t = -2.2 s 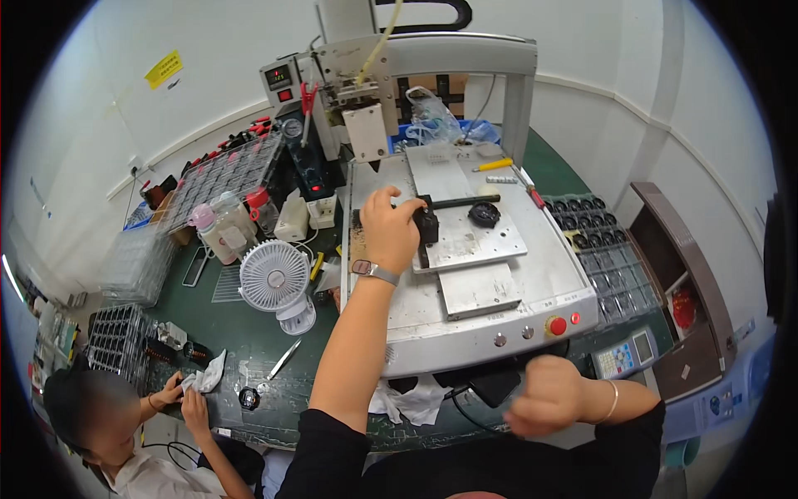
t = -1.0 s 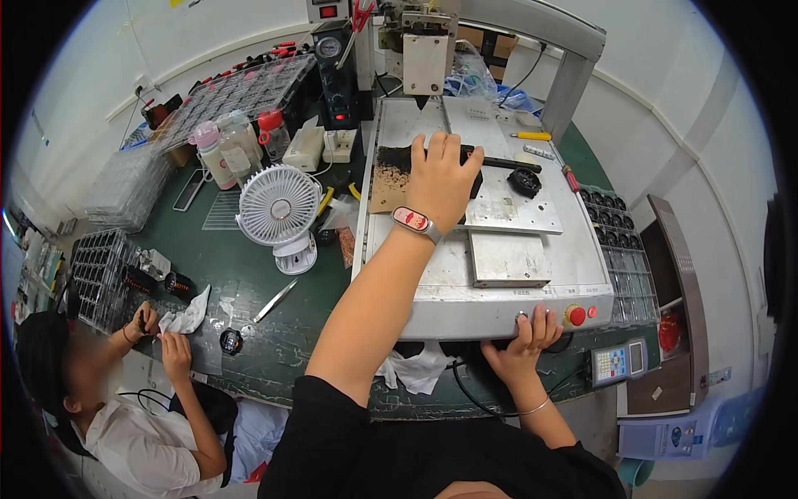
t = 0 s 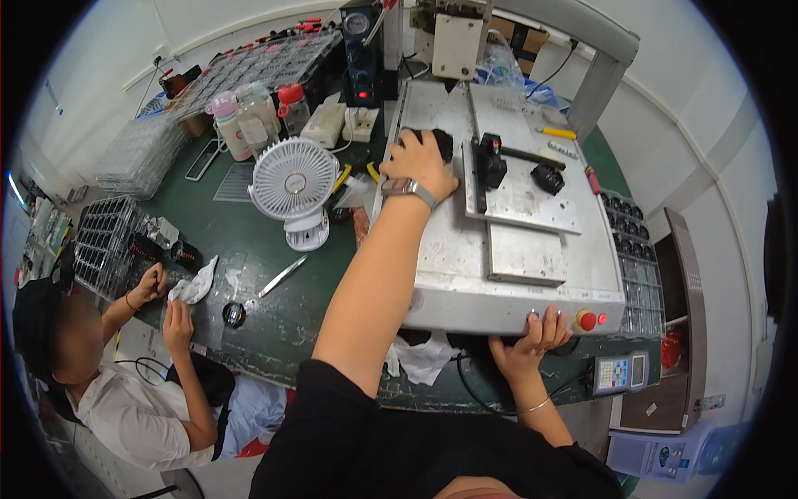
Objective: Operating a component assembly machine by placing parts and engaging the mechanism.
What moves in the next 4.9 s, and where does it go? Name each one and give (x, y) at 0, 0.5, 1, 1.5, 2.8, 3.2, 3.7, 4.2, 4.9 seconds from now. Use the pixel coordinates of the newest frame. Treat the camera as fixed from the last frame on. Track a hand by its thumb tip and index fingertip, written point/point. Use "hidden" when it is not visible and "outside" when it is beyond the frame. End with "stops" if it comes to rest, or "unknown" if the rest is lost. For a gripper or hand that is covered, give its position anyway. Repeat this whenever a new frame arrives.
cardboard piece with black glue stain: (414, 148) (438, 140) (447, 126) (451, 115) (409, 163) stops
round black plastic component: (491, 150) (491, 150) (491, 150) (491, 150) (491, 150) (491, 150) (491, 150) (491, 150) (500, 131)
round black plastic component: (547, 178) (547, 178) (547, 178) (547, 178) hidden hidden (522, 159) (516, 169) (513, 149)
left hand: (452, 182)/(422, 137) (450, 157)/(415, 124) (461, 139)/(424, 122) (462, 128)/(438, 123) (470, 179)/(450, 152) (482, 165)/(472, 145) (521, 158)/(514, 154) (519, 155)/(517, 151) (492, 144)/(475, 135)
right hand: (498, 328)/(531, 316) (500, 328)/(530, 314) (501, 328)/(532, 314) (503, 328)/(535, 314) (542, 150)/(552, 128) (543, 131)/(554, 112) (512, 176)/(534, 142) (530, 197)/(530, 139) (515, 161)/(522, 119)

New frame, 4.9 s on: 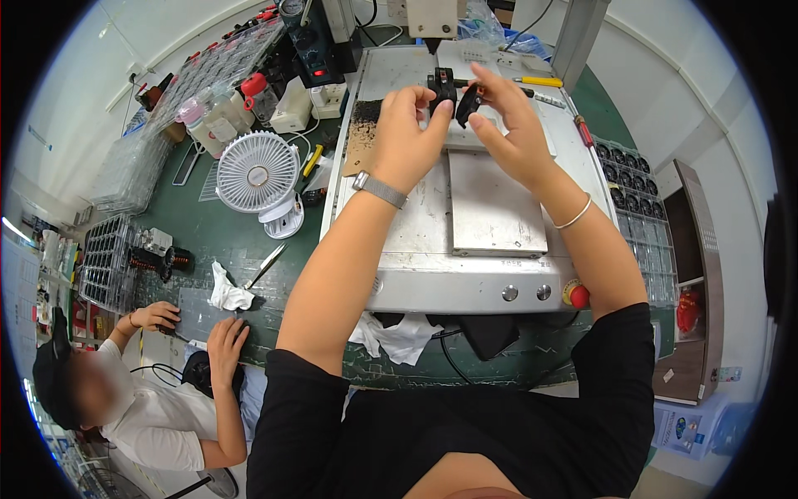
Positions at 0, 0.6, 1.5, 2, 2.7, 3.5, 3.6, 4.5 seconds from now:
round black plastic component: (443, 87) (449, 91) (410, 83) (421, 87) (427, 84) (430, 88) (430, 86) (444, 93)
round black plastic component: (469, 105) (478, 79) (449, 116) (450, 122) (455, 124) (453, 127) (453, 128) (453, 136)
left hand: (447, 102)/(430, 95) (448, 93)/(446, 94) (397, 74)/(400, 74) (408, 80)/(412, 81) (418, 76)/(421, 79) (420, 76)/(423, 80) (418, 76)/(421, 79) (434, 83)/(435, 87)
right hand: (472, 118)/(474, 69) (475, 86)/(482, 57) (466, 118)/(456, 90) (466, 136)/(457, 91) stops

